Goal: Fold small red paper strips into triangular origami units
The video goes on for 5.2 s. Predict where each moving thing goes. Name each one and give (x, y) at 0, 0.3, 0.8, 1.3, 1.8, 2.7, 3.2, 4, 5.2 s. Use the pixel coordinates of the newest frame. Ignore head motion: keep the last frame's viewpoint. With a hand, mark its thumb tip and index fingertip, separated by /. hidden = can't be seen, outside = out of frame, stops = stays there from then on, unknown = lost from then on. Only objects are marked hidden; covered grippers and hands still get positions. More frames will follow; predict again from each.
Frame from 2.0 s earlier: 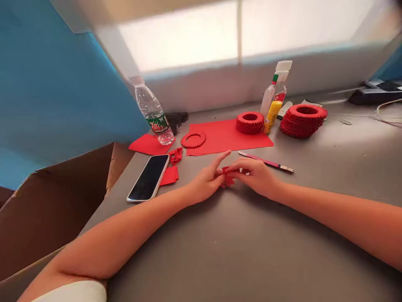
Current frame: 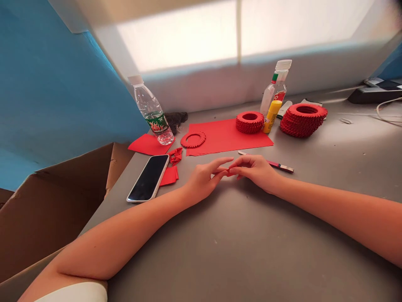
left hand: (224, 173)/(232, 159) (223, 171)/(229, 159) (228, 167)/(229, 161) (223, 173)/(227, 165) (224, 175)/(222, 178) (224, 176)/(221, 178) (224, 176)/(221, 175) (227, 178)/(228, 176) (225, 176)/(225, 176)
right hand: (231, 170)/(230, 171) (232, 166)/(227, 170) (230, 171)/(228, 172) (232, 172)/(234, 176) (235, 176)/(232, 180) (236, 181)/(232, 185) (244, 184)/(245, 189) (234, 178)/(226, 170) (233, 176)/(231, 175)

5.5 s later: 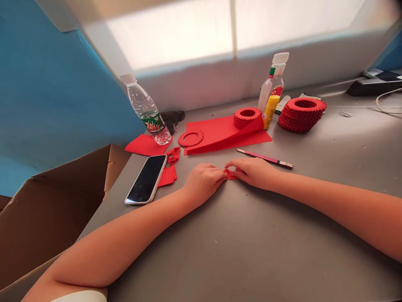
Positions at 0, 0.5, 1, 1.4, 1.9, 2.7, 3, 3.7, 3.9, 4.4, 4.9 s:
small folded red paper piece: (229, 174) (230, 175) (230, 175) (229, 175) (227, 177) (223, 164) stops
left hand: (226, 178)/(226, 179) (227, 179)/(229, 181) (227, 179)/(230, 182) (228, 184)/(229, 179) (224, 183)/(220, 179) (226, 165)/(223, 153) (228, 167)/(224, 154) (228, 167)/(224, 154) (228, 168)/(225, 154) (229, 168)/(223, 155) (224, 163)/(217, 152)
right hand: (232, 172)/(227, 171) (233, 172)/(229, 174) (232, 172)/(227, 166) (233, 174)/(231, 174) (231, 179)/(231, 177) (235, 158)/(232, 166) (232, 164)/(231, 167) (232, 163)/(231, 167) (232, 162)/(232, 167) (233, 165)/(232, 168) (234, 172)/(230, 176)

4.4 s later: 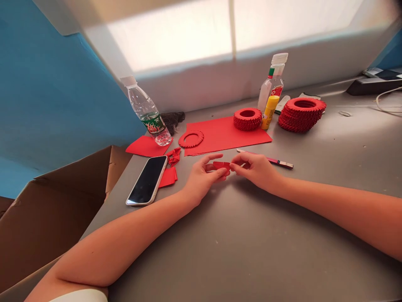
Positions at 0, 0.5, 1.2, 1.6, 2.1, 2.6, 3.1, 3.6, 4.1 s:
small folded red paper piece: (222, 168) (222, 166) (222, 168) (219, 166) (226, 176) (228, 180) stops
left hand: (229, 169)/(223, 156) (224, 164)/(217, 152) (229, 171)/(224, 155) (226, 169)/(222, 156) (235, 179)/(232, 159) (234, 178)/(232, 158) (228, 170)/(222, 149) (226, 174)/(224, 146) (230, 179)/(227, 153)
right hand: (233, 166)/(232, 169) (234, 173)/(230, 176) (231, 175)/(235, 174) (231, 171)/(231, 167) (230, 171)/(226, 174) (234, 176)/(225, 176) (235, 176)/(226, 177) (230, 171)/(231, 174) (232, 174)/(232, 177)

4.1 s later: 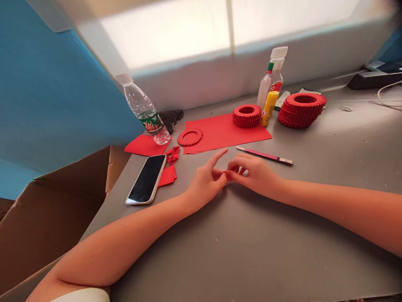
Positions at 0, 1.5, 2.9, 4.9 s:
small folded red paper piece: (229, 175) (226, 170) (226, 164) hidden
left hand: (229, 176)/(226, 150) (230, 167)/(227, 169) (227, 168)/(228, 165) (168, 170)/(163, 140)
right hand: (231, 172)/(231, 174) (231, 166)/(230, 167) (233, 165)/(231, 168) (177, 178)/(177, 182)

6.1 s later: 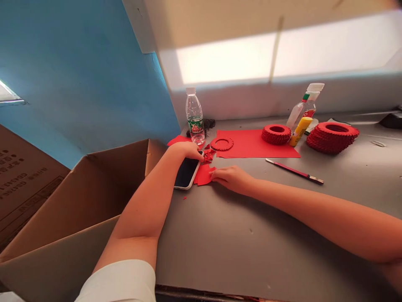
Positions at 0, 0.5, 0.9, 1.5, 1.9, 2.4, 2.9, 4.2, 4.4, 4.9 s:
small red paper strip: (205, 177) (227, 167) (257, 171) (255, 170) (260, 170) stops
left hand: (205, 161)/(201, 154) (219, 154)/(209, 147) (267, 172)/(261, 156) (266, 177)/(261, 160) (265, 174)/(264, 167) (266, 174)/(266, 171) stops
right hand: (216, 178)/(212, 182) (239, 169)/(234, 168) (268, 171)/(265, 170) (268, 171)/(266, 171) (267, 171)/(264, 173) (268, 170)/(271, 178) (266, 172)/(269, 180) (267, 172)/(272, 181) (266, 172)/(271, 181) (266, 174)/(264, 178)

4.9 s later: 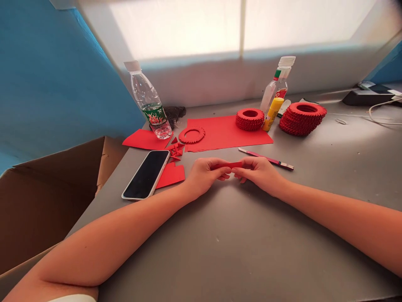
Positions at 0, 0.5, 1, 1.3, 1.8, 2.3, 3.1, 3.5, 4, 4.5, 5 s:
small red paper strip: (229, 165) (229, 165) (222, 159) (229, 167) (232, 156) (230, 159) (235, 167) (236, 169) (236, 168) (235, 169) (233, 167)
left hand: (232, 169)/(233, 166) (230, 169)/(232, 166) (225, 162)/(226, 159) (233, 171)/(232, 162) (223, 155)/(218, 141) (227, 158)/(227, 163) (229, 172)/(230, 178) (231, 170)/(233, 172) (234, 171)/(236, 171) (233, 171)/(234, 176) (232, 164)/(233, 166)
right hand: (234, 169)/(233, 173) (235, 169)/(235, 173) (239, 161)/(238, 165) (235, 168)/(235, 172) (241, 157)/(242, 165) (234, 169)/(233, 175) (234, 169)/(234, 168) (236, 168)/(232, 161) (237, 164)/(233, 167) stops

